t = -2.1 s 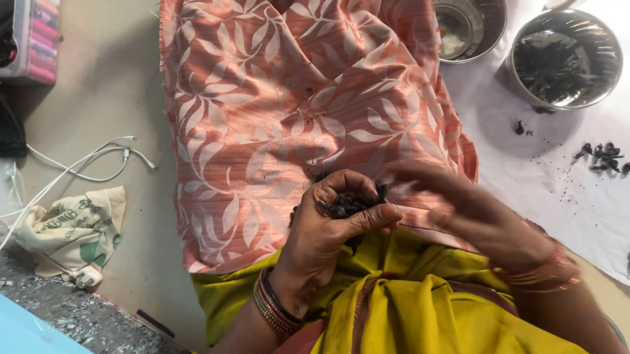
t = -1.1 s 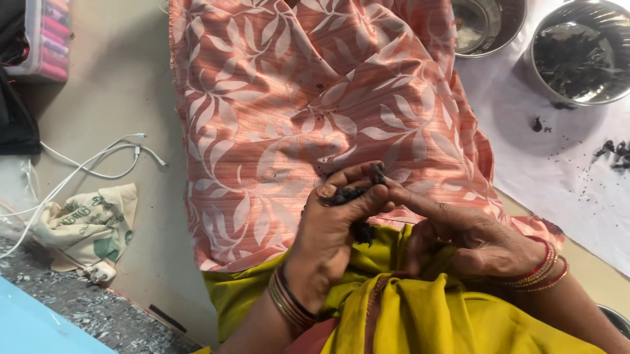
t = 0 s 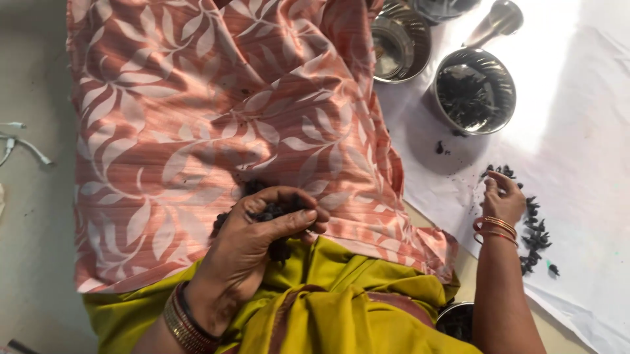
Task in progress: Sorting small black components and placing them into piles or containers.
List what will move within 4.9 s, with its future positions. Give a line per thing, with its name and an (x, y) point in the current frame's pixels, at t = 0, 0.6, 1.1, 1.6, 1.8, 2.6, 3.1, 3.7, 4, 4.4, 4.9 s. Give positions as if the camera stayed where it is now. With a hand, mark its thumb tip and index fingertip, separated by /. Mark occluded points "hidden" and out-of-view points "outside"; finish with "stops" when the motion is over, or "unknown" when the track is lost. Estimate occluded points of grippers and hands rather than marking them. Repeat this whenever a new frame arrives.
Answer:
bunch of small black buds: (276, 211) (274, 205) (310, 201) (307, 207) (307, 207) (289, 197) (303, 203) (306, 206) (297, 202) (310, 212) (298, 210)
small black bud: (440, 148) (406, 173) (379, 192) (341, 208) (341, 221) (336, 189) (345, 211) (346, 217) (333, 199) (343, 222) (334, 199)
left hand: (308, 212)/(311, 203) (300, 205)/(304, 201) (347, 205)/(347, 196) (344, 213)/(348, 203) (346, 213)/(348, 207) (327, 188)/(327, 181) (335, 204)/(338, 191) (340, 207)/(338, 197) (334, 198)/(330, 190) (342, 215)/(345, 209) (337, 212)/(336, 196)
right hand: (487, 179)/(487, 173) (437, 149)/(437, 143) (404, 183)/(401, 162) (359, 206)/(350, 174) (362, 199)/(350, 183) (353, 205)/(356, 208) (357, 188)/(366, 182) (353, 192)/(357, 186) (343, 215)/(343, 211) (352, 204)/(355, 197) (367, 214)/(373, 221)

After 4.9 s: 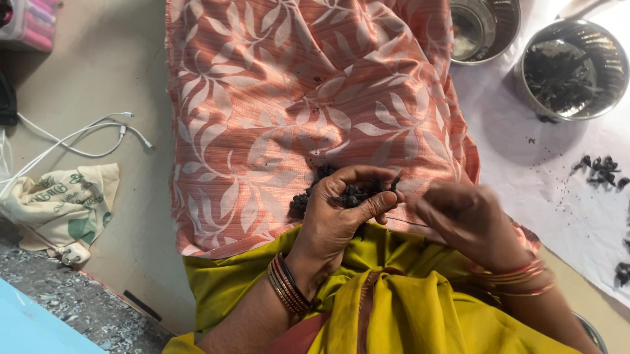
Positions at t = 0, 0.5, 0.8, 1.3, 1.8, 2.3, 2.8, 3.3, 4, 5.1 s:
left hand: (392, 198)/(392, 182) (389, 199)/(383, 187) (382, 190)/(380, 181) (382, 189)/(384, 177) (392, 205)/(389, 188) (386, 198)/(379, 187) (396, 206)/(392, 194) (380, 189)/(384, 179) (397, 203)/(398, 189) (388, 200)/(381, 185)
right hand: (423, 201)/(429, 209) (586, 200)/(472, 164) (435, 248)/(386, 180) (481, 166)/(410, 170) (528, 155)/(518, 157) (518, 167)/(441, 181) (470, 205)/(414, 156) (431, 216)/(399, 192) (490, 158)/(480, 164) (455, 199)/(418, 190)

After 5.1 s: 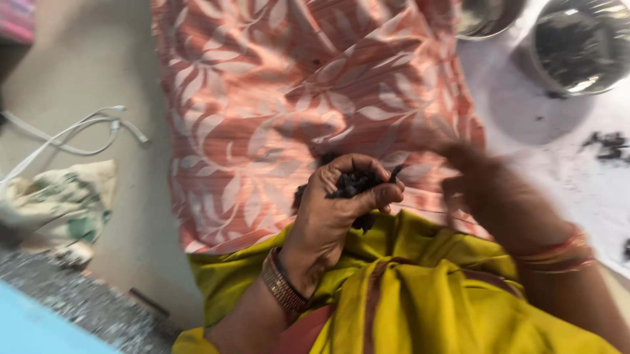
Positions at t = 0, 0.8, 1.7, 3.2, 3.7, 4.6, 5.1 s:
bunch of small black buds: (353, 185) (354, 180) (398, 199) (374, 173) (381, 176) (379, 178) (377, 170)
small black bud: (588, 143) (588, 143) (588, 143) (606, 171) (561, 172) (421, 175) (419, 170)
left hand: (392, 192)/(384, 177) (378, 178)/(380, 165) (431, 220)/(430, 216) (404, 180)/(406, 173) (420, 185)/(417, 177) (418, 178)/(418, 168) (412, 172)/(415, 166)
right hand: (461, 189)/(422, 181) (443, 200)/(396, 183) (547, 167)/(535, 170) (591, 169)/(589, 157) (548, 149)/(541, 138) (429, 173)/(415, 169) (439, 176)/(420, 171)

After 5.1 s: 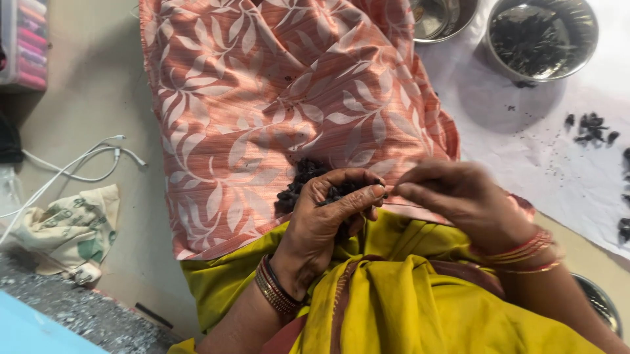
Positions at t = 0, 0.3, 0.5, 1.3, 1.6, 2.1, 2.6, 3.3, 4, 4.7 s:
bunch of small black buds: (344, 192) (336, 187) (341, 189) (361, 202) (342, 190) (351, 194) (342, 195) (363, 210) (357, 199) (361, 210)
small black bud: (384, 188) (381, 185) (380, 183) (397, 205) (394, 202) (388, 197) (383, 187) (387, 189) (391, 192) (404, 212)
left hand: (376, 191)/(381, 184) (368, 181)/(367, 174) (369, 186)/(369, 178) (390, 211)/(394, 202) (374, 189)/(373, 179) (377, 197)/(378, 190) (374, 190)/(371, 182) (395, 222)/(406, 215) (389, 200)/(389, 190) (399, 212)/(399, 201)
right hand: (407, 191)/(391, 186) (408, 182)/(411, 178) (390, 214)/(396, 217) (407, 174)/(417, 175) (415, 170)/(423, 169) (398, 200)/(401, 203) (387, 205)/(396, 208) (401, 186)/(405, 187) (437, 182)/(446, 184) (604, 201)/(465, 129)

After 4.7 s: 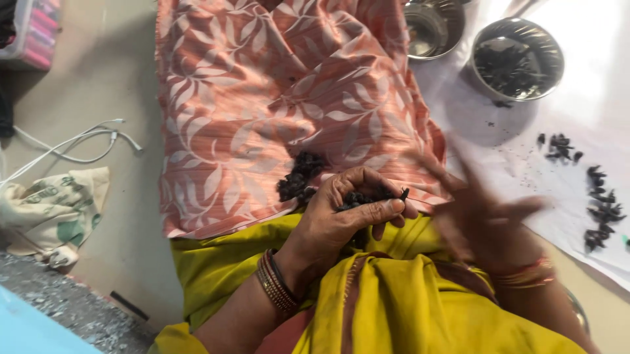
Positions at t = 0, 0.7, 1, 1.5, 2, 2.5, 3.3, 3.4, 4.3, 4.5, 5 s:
bunch of small black buds: (360, 201) (355, 184) (359, 191) (357, 197) (347, 190) (351, 186) (354, 191) (356, 192) (355, 188) (362, 193) (355, 188)
left hand: (396, 204)/(397, 195) (381, 186)/(387, 179) (389, 200)/(395, 189) (395, 202)/(391, 194) (380, 194)/(376, 183) (375, 185)/(381, 174) (384, 199)/(390, 190) (385, 199)/(391, 188) (386, 194)/(388, 186) (392, 200)/(396, 191) (388, 191)/(386, 184)
right hand: (576, 203)/(459, 139) (460, 181)/(410, 180) (559, 146)/(542, 150) (455, 200)/(420, 186) (537, 192)/(463, 218) (419, 242)/(393, 185) (558, 155)/(552, 149) (544, 165)/(528, 164) (549, 176)/(465, 184) (503, 189)/(405, 154) (443, 183)/(412, 186)

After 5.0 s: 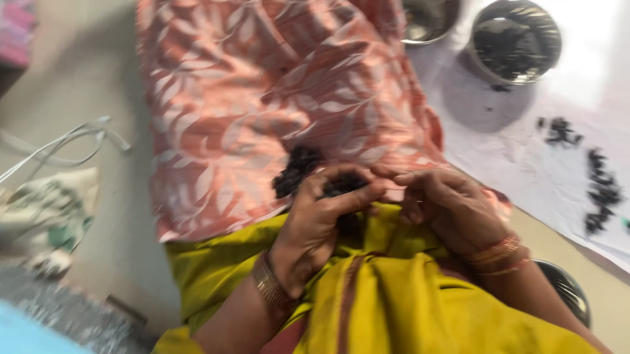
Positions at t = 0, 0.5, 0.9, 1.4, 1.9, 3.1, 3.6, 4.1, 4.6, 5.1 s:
bunch of small black buds: (343, 186) (348, 204) (329, 201) (322, 190) (335, 188) (326, 178) (344, 198) (331, 182) (340, 191) (339, 190)
small black bud: hidden (612, 152) (612, 152) (596, 152) (395, 161) (331, 170) (341, 204) (333, 170) (341, 191) (337, 194)
left hand: (377, 188)/(375, 180) (381, 213)/(383, 205) (363, 211)/(361, 205) (352, 196)/(352, 192) (371, 193)/(374, 183) (358, 177)/(358, 169) (370, 201)/(378, 196) (363, 182)/(364, 173) (370, 196)/(372, 188) (366, 194)/(368, 187)
right hand: (432, 177)/(401, 181) (534, 163)/(524, 157) (589, 161)/(591, 160) (583, 158)/(590, 160) (395, 186)/(390, 179) (391, 190)/(392, 192) (388, 181)/(395, 183) (396, 171)/(403, 172) (395, 177)/(398, 177) (389, 198)/(390, 195)

